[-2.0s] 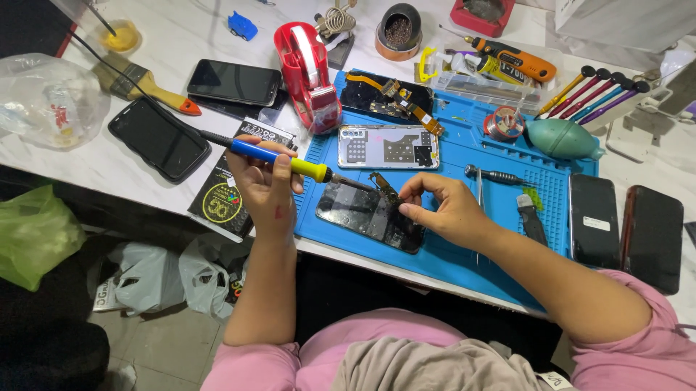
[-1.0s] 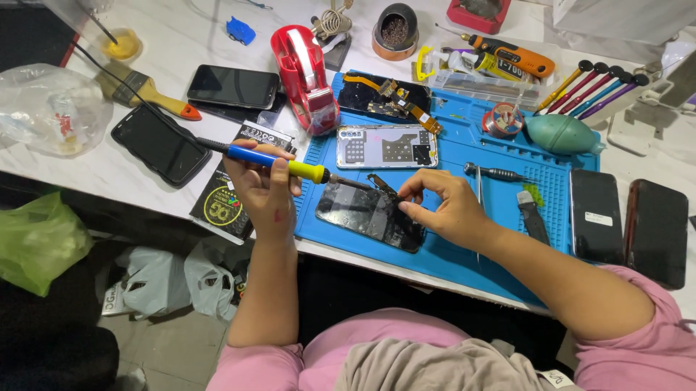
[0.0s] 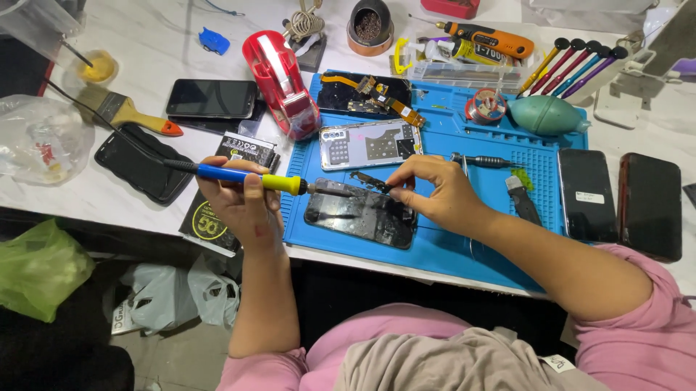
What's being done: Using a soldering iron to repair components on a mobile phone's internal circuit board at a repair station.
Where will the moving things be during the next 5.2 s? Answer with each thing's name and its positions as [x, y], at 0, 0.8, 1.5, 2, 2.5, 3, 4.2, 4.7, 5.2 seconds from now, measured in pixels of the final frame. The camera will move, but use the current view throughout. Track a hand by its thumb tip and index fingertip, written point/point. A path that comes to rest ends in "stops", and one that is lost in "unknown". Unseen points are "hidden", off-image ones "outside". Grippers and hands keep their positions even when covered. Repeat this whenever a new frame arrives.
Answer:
small green circuit board: [371, 181] [365, 187] [362, 188] [363, 191] [362, 194] [381, 177] [377, 205] [372, 197] [369, 203]

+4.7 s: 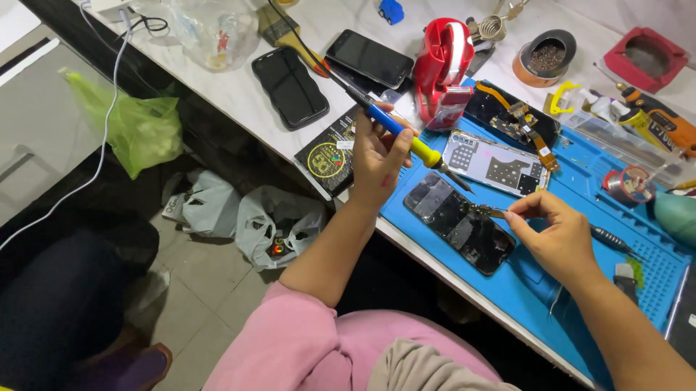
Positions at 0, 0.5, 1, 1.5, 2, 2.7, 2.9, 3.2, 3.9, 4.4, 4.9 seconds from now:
blue and yellow soldering iron: [403, 135] [398, 132] [398, 133] [410, 138] [419, 140] [422, 141] stops
left hand: [408, 132]/[393, 111] [401, 126]/[382, 105] [398, 127]/[379, 106] [414, 131]/[398, 111] [423, 134]/[408, 112] [428, 137]/[411, 115] stops
right hand: [509, 215]/[512, 217] [505, 211]/[501, 207] [589, 187]/[595, 188] [497, 219]/[502, 206] [497, 226]/[504, 212] [505, 223]/[507, 221] [504, 223]/[506, 222] stops

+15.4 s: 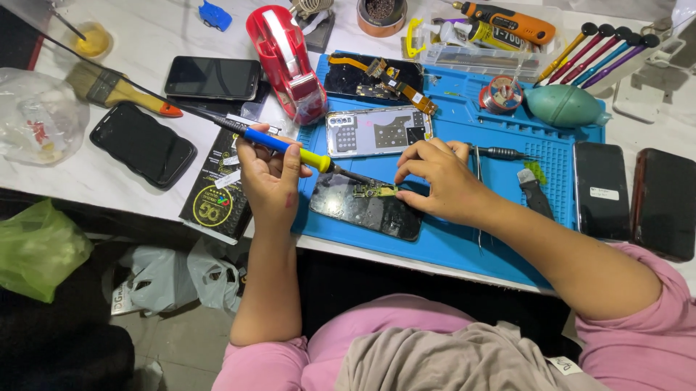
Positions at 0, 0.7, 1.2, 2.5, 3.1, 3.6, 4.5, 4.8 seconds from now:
left hand: [293, 148]/[267, 129] [289, 149]/[264, 131] [281, 148]/[252, 128] [293, 150]/[268, 130] stops

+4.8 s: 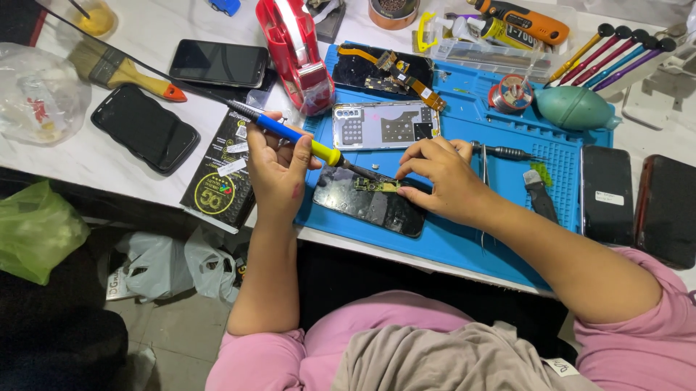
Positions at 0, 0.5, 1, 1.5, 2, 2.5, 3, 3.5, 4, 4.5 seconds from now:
blue and yellow soldering iron: [301, 139] [299, 139] [297, 138] [300, 139] [292, 139] [303, 141] [298, 139] [285, 141] stops
small green circuit board: [376, 186] [377, 184] [376, 184] [377, 184] [375, 181] [387, 179] [389, 178] [374, 179] [377, 181] [379, 190]
left hand: [306, 138]/[279, 116] [303, 137]/[276, 116] [302, 136]/[275, 116] [304, 137]/[277, 116] [299, 136]/[269, 116] [308, 134]/[285, 121] [302, 134]/[278, 119] [286, 133]/[259, 115] stops
right hand: [401, 191]/[400, 181] [401, 190]/[400, 181] [401, 190]/[401, 180] [401, 191]/[401, 181] [398, 190]/[403, 179] [404, 193]/[415, 181] [403, 192]/[416, 180] [396, 188]/[404, 179] [400, 181]/[400, 173] [401, 175]/[398, 170]

